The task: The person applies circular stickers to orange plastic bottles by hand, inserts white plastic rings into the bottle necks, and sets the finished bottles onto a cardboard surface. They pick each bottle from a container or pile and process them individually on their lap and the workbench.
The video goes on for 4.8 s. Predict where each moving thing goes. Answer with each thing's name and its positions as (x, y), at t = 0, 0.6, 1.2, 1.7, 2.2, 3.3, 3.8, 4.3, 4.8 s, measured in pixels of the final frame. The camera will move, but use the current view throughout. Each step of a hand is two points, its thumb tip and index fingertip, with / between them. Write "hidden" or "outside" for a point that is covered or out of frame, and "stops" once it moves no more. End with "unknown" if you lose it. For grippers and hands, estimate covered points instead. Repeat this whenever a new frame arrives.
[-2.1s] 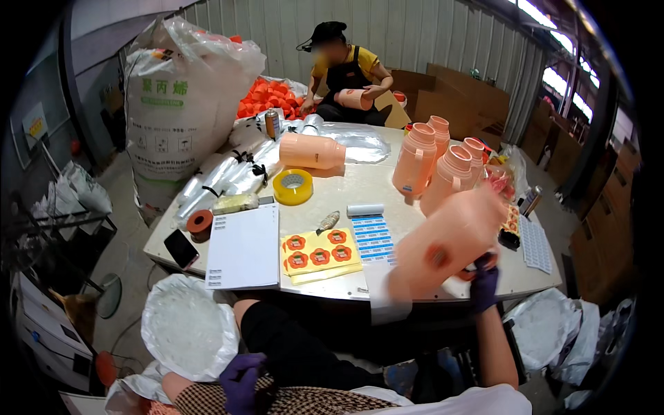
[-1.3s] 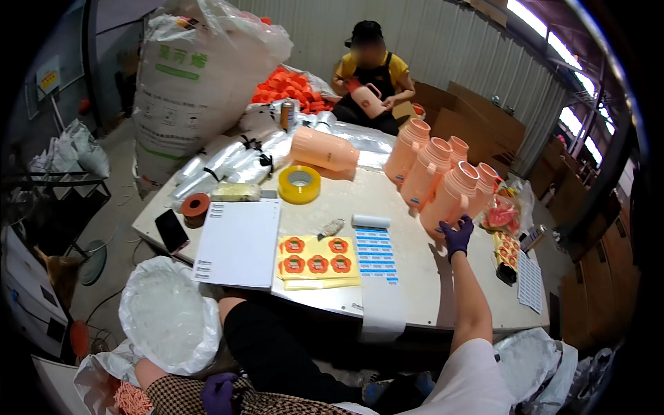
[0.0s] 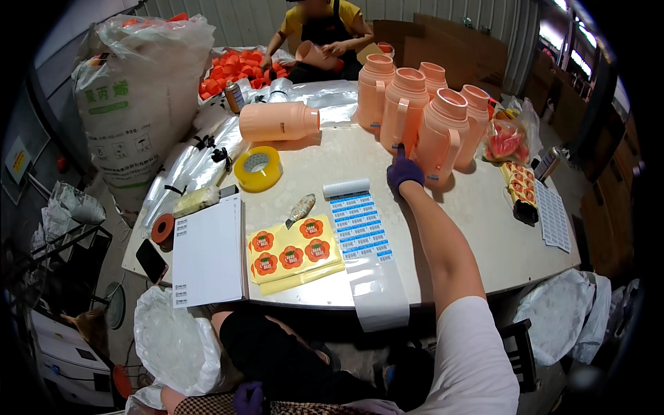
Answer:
left hand: (258, 389)/(258, 386) (257, 388)/(258, 386) (258, 387)/(261, 386) outside outside outside outside outside unknown

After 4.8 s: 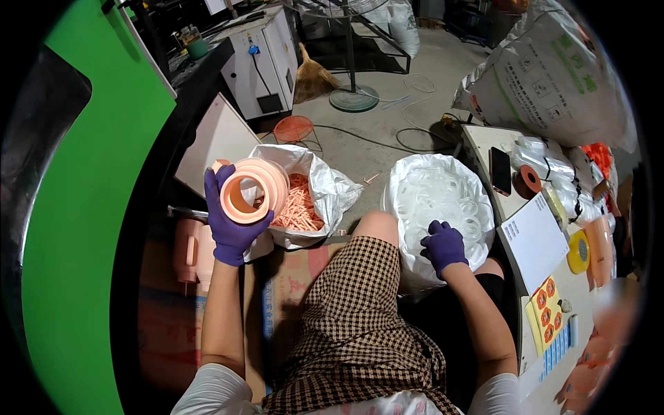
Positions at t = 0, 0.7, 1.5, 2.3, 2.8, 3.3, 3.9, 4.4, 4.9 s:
peach plastic bottle: (252, 190) (314, 283) (342, 277) (408, 286) (409, 291) (406, 303) (404, 302) (426, 302) (426, 302)
left hand: (268, 213)/(219, 172) (345, 306)/(331, 268) (353, 322)/(354, 296) (383, 325)/(402, 335) (387, 325)/(406, 346) (368, 345)/(388, 324) (409, 239)/(423, 232) (510, 336)/(532, 323) (515, 331)/(528, 318)
right hand: (425, 252)/(425, 245) (337, 306)/(331, 301) (372, 336)/(366, 321) (535, 378)/(540, 380) (460, 261)/(461, 264) (465, 261)/(456, 262) (556, 311)/(565, 291) (554, 316)/(562, 302) (541, 305)/(545, 293)

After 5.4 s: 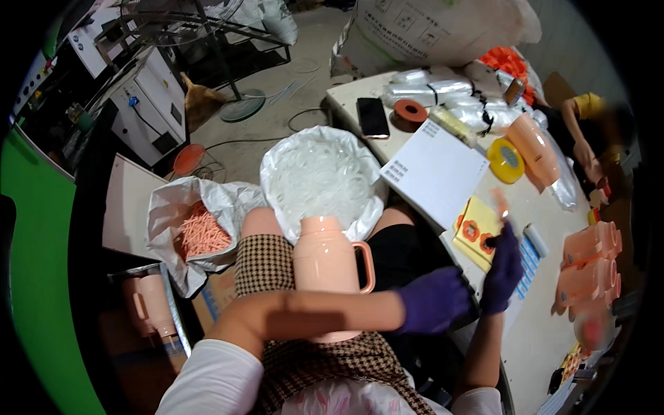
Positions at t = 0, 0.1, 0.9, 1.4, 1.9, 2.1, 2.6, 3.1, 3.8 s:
peach plastic bottle: (327, 278) (327, 278) (328, 278) (329, 282) (329, 286) (327, 285) (329, 288) (331, 283) (350, 285)
orange flower sticker: (500, 202) (408, 254) (338, 285) (331, 289) (357, 298) (348, 292) (352, 292) (359, 291) hidden
left hand: (443, 317)/(459, 302) (396, 357)/(414, 345) (323, 307)/(331, 291) (309, 223)/(304, 217) (340, 225)/(342, 223) (327, 223)/(330, 218) (397, 198)/(409, 184) (317, 237)/(316, 213) (340, 244)/(347, 229)
right hand: (497, 244)/(502, 222) (424, 288)/(426, 266) (356, 307)/(342, 294) (403, 306)/(402, 287) (445, 170)/(446, 163) (431, 147)/(432, 146) (435, 144)/(438, 143) (386, 274)/(381, 256) (367, 288)/(355, 274)

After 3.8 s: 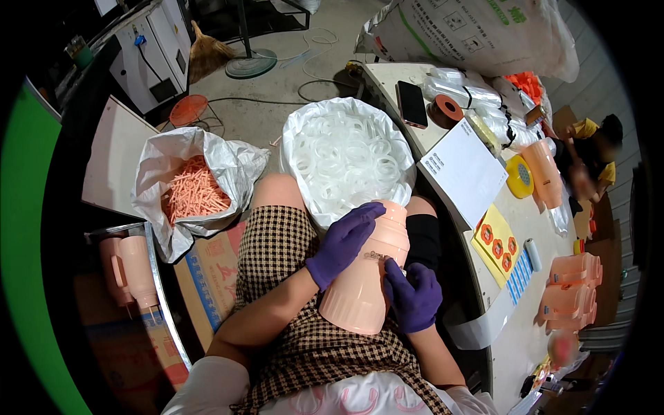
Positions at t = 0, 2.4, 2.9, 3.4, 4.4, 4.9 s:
peach plastic bottle: (365, 270) (568, 210) hidden hidden (554, 267) (554, 267)
peach plastic bottle: (138, 270) (138, 270) (141, 269) (126, 284) (207, 251) (168, 231)
left hand: (370, 226)/(380, 212) (289, 249)/(296, 236) (162, 301)/(159, 299) (128, 295)/(122, 301) (240, 267)/(212, 240) (175, 249)/(133, 213)
right hand: (391, 276)/(387, 261) (568, 231)/(566, 218) (437, 253)/(435, 237) (388, 284)/(380, 270) (249, 290)/(224, 262) (359, 165)/(361, 156)

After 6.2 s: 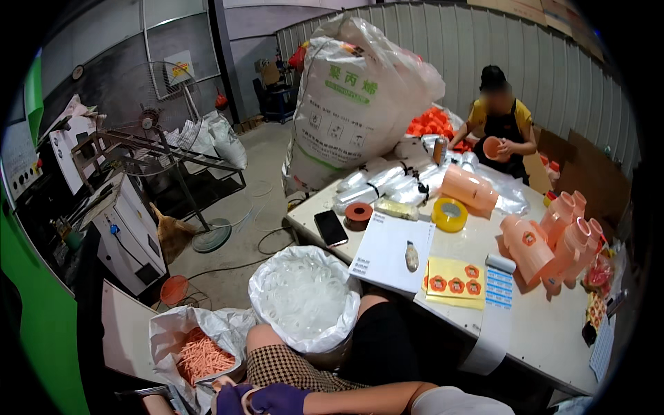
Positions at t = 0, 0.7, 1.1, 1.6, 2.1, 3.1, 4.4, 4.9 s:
peach plastic bottle: (234, 398) (242, 395) (322, 350) (330, 353) (335, 355) (325, 376) (331, 363) (331, 363)
orange flower sticker: (471, 272) (471, 272) (471, 272) (471, 272) (471, 272) (471, 272) (471, 272) (428, 310)
left hand: (280, 413)/(239, 382) (278, 410)/(251, 376) (321, 412)/(333, 412) (340, 410)/(356, 405) (329, 387)/(356, 392) (295, 325)/(307, 321) (458, 308)/(464, 291) (459, 308)/(467, 294)
right hand: (258, 410)/(255, 408) (261, 413)/(258, 413) (489, 299)/(495, 288) (489, 302)/(493, 298) (332, 314)/(339, 317) (410, 327)/(408, 324) (477, 289)/(476, 282) (522, 237)/(521, 225)

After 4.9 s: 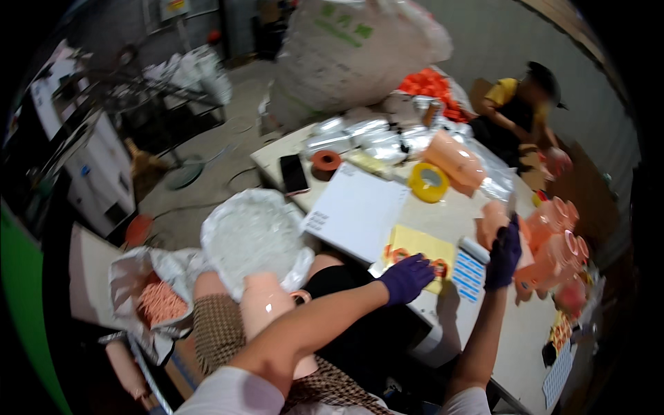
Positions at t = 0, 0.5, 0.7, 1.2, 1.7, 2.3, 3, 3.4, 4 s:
peach plastic bottle: (275, 323) (268, 336) (268, 334) (269, 333) (275, 332) stops
small knife with wrapped handle: hidden (316, 342) (292, 353) (317, 366) (339, 376) hidden hidden hidden hidden
orange flower sticker: (383, 285) (283, 331) (256, 344) (258, 339) (269, 336) hidden hidden hidden hidden
left hand: (420, 287)/(432, 275) (245, 277)/(254, 274) (251, 282)/(257, 273) (269, 322)/(251, 285) (262, 329)/(244, 277) (285, 272)/(279, 275) (337, 260)/(344, 234) (309, 239)/(314, 218) (265, 324)/(256, 296)
right hand: (504, 231)/(507, 216) (304, 351)/(292, 339) (292, 359)/(272, 350) (298, 361)/(281, 341) (334, 388)/(324, 354) (369, 281)/(371, 263) (359, 183)/(360, 179) (369, 214)/(366, 199) (301, 330)/(287, 319)

